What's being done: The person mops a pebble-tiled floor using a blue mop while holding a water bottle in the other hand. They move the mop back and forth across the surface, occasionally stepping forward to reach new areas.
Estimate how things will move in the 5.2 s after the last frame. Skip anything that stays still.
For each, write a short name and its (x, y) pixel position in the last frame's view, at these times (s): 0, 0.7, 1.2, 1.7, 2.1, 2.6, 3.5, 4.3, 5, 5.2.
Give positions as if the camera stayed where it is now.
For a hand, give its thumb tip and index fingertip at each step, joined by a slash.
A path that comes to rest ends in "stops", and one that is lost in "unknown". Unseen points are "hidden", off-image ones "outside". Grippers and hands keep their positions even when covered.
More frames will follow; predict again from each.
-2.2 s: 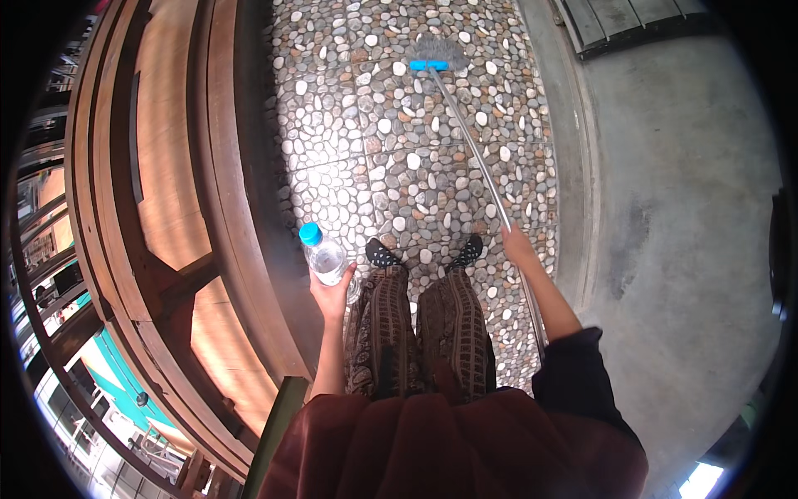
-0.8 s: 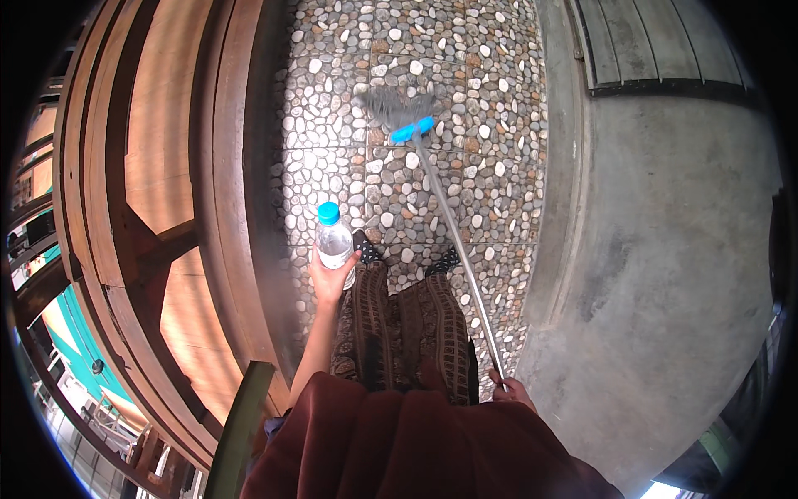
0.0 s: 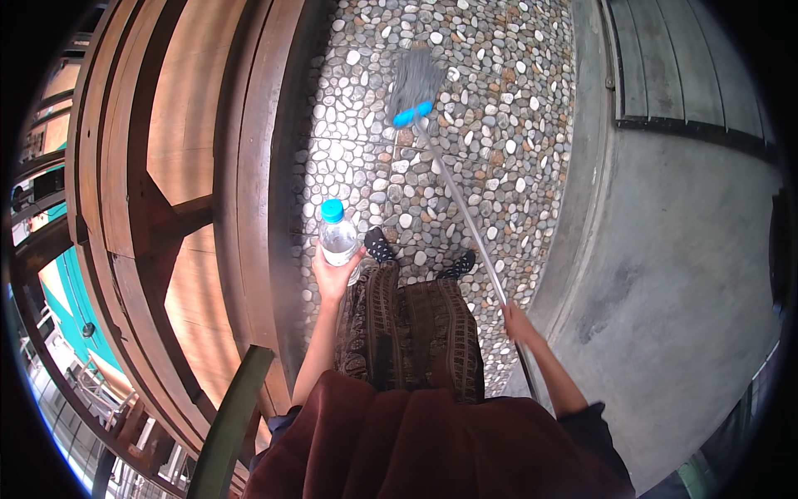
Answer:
string mop with blue head and metal handle: (459, 200) (428, 163) (392, 170) (431, 243) (373, 187) (525, 213) (455, 166) (616, 227) (485, 185) (424, 175)
clear plastic water bottle with blue cap: (338, 237) (327, 234) (321, 238) (338, 240) (330, 221) (333, 133) (320, 223) (457, 232) (354, 302) (341, 323)
left hand: (363, 249)/(337, 235) (352, 247)/(325, 231) (347, 252)/(323, 237) (360, 255)/(338, 238) (352, 238)/(328, 221) (343, 157)/(322, 137) (343, 237)/(322, 225) (476, 246)/(454, 231) (378, 312)/(353, 306) (367, 328)/(340, 322)
right hand: (500, 305)/(502, 311) (490, 237)/(493, 237) (461, 235)/(466, 236) (526, 333)/(529, 338) (421, 272)/(415, 274) (557, 312)/(554, 306) (490, 198)/(487, 180) (648, 276)/(653, 268) (548, 229)/(550, 214) (473, 220)/(475, 205)

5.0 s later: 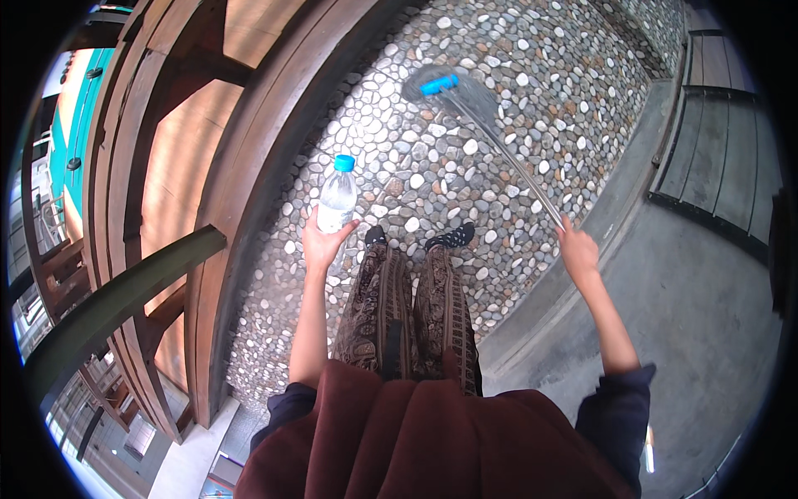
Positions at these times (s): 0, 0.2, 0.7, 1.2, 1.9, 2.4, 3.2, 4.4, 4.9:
string mop with blue head and metal handle: (514, 162) (461, 130) (440, 259) (431, 259) (432, 248) (400, 221) (382, 206) (433, 301) (467, 266)
clear plastic water bottle with blue cap: (337, 202) (312, 216) (322, 225) (299, 180) (269, 244) (272, 241) (281, 232) (406, 210) (407, 242)
left hand: (356, 223)/(333, 207) (336, 234)/(311, 218) (334, 247)/(314, 229) (308, 205)/(281, 181) (288, 253)/(271, 245) (293, 253)/(274, 241) (304, 249)/(286, 229) (408, 239)/(396, 210) (418, 269)/(406, 239)
right hand: (558, 230)/(564, 219) (486, 193)/(495, 182) (487, 373)/(489, 375) (473, 369)/(477, 364) (504, 341)/(514, 343) (468, 303)/(481, 305) (395, 288)/(394, 270) (411, 371)/(405, 361) (456, 286)/(454, 288)

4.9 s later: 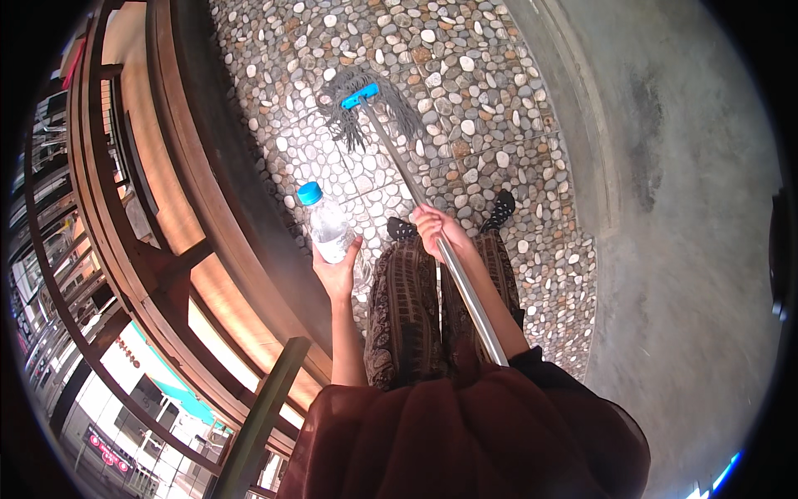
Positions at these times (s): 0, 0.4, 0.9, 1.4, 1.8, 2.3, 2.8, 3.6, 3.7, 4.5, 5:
string mop with blue head and metal handle: (411, 185) (486, 214) (514, 151) (561, 184) (564, 177) (579, 146) (567, 188) (414, 190) (421, 175) (524, 180) (352, 207)
clear plastic water bottle with blue cap: (329, 231) (368, 221) (419, 228) (460, 197) (496, 123) (475, 78) (439, 206) (370, 297) (366, 301) (333, 289) (329, 319)
left hand: (358, 238)/(332, 227) (399, 230)/(372, 222) (450, 229)/(422, 225) (489, 203)/(459, 196) (503, 147)/(475, 128) (491, 104)/(455, 83) (467, 212)/(437, 205) (392, 289)/(369, 289) (389, 296)/(369, 296) (352, 288)/(334, 285) (344, 313)/(328, 313)
right hand: (426, 208)/(422, 212) (519, 285)/(504, 282) (533, 176)/(521, 177) (595, 249)/(580, 244) (597, 244)/(583, 235) (598, 183)/(589, 189) (609, 270)/(609, 268) (422, 195)/(435, 190) (448, 178)/(462, 173) (571, 198)/(592, 196) (374, 212)/(390, 202)

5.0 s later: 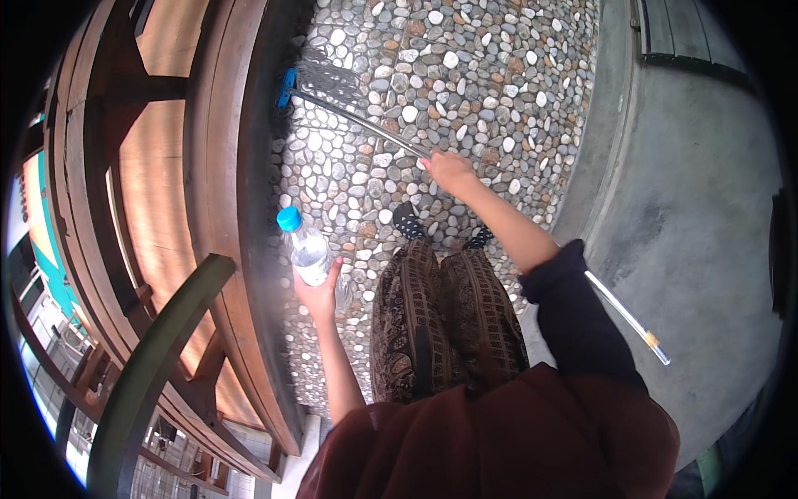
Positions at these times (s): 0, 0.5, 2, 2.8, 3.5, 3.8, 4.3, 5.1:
string mop with blue head and metal handle: (401, 143) (589, 228) (619, 193) (457, 184) (578, 257) (551, 255) (382, 199) (496, 344)
clear plastic water bottle with blue cap: (311, 257) (346, 225) (396, 273) (354, 402) (345, 339) (313, 336) (276, 338) (478, 299)
left hand: (339, 258)/(311, 249) (375, 237)/(347, 222) (423, 285)/(395, 268) (363, 391)/(350, 392) (372, 340)/(345, 335) (337, 336)/(310, 328) (300, 342)/(276, 330) (465, 318)/(457, 282)
right hand: (427, 163)/(442, 164) (617, 267)/(625, 271) (636, 221)/(642, 228) (501, 219)/(513, 215) (602, 298)/(608, 300) (571, 295)/(576, 293) (398, 227)/(406, 232) (458, 396)/(451, 400)

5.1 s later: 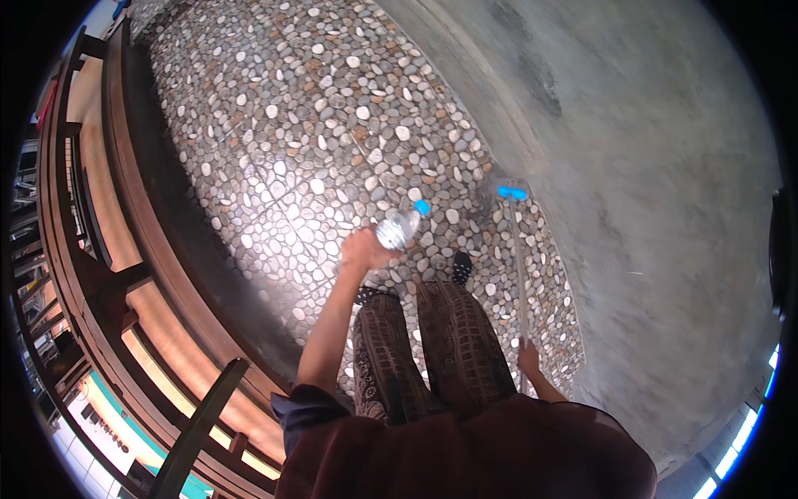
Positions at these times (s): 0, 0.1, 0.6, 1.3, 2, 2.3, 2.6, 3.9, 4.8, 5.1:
string mop with blue head and metal handle: (519, 262) (521, 270) (524, 274) (496, 185) (467, 198) (474, 272) (434, 242) (406, 290) (393, 263) (341, 293)
clear plastic water bottle with blue cap: (397, 231) (403, 216) (328, 269) (325, 346) (343, 373) (337, 389) (325, 379) (260, 351) (288, 386) (292, 383)
left hand: (395, 257)/(366, 235) (405, 237)/(377, 217) (346, 284)/(315, 283) (347, 339)/(327, 355) (363, 367)/(345, 374) (354, 382)/(335, 389) (342, 378)/(325, 382) (278, 358)/(260, 362) (298, 382)/(291, 387) (303, 380)/(294, 383)
right hand: (524, 344)/(524, 354) (526, 346)/(525, 356) (587, 348)/(591, 350) (544, 234)/(548, 231) (504, 246)/(510, 243) (534, 328)/(541, 319) (474, 283)/(483, 277) (490, 329)/(496, 313) (466, 263)/(469, 243) (386, 295)/(395, 281)

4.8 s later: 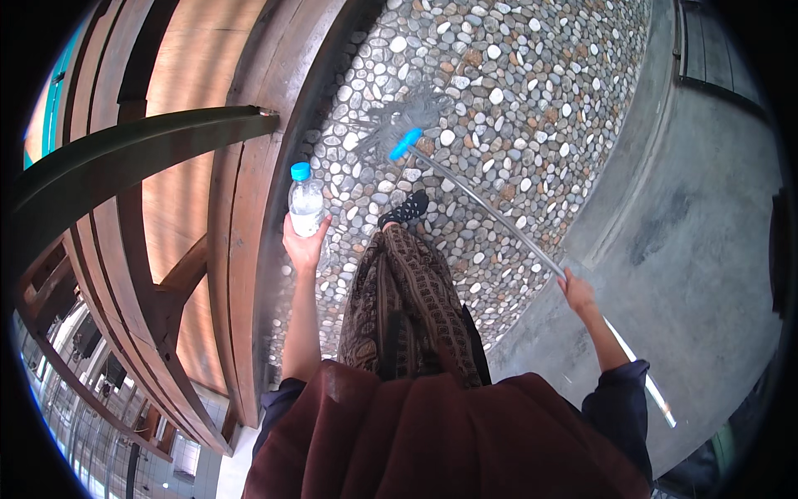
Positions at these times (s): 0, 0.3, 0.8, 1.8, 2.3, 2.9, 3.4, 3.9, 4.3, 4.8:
string mop with blue head and metal handle: (499, 216) (448, 187) (424, 220) (397, 220) (394, 191) (403, 234) (427, 243) (473, 245) (486, 256) (458, 306)
clear plastic water bottle with blue cap: (305, 207) (321, 210) (335, 212) (319, 220) (310, 225) (299, 268) (312, 273) (332, 288) (379, 302) (474, 312)
left hand: (327, 216)/(305, 210) (342, 220)/(319, 211) (357, 226)/(333, 217) unknown
right hand: (555, 279)/(562, 270) (491, 235)/(500, 232) (473, 323)/(472, 329) (426, 298)/(413, 289) (398, 212)/(382, 211) (407, 270)/(394, 272) (424, 279)/(418, 290) (464, 263)/(457, 272) (470, 322)/(475, 318) (424, 403)/(420, 402)

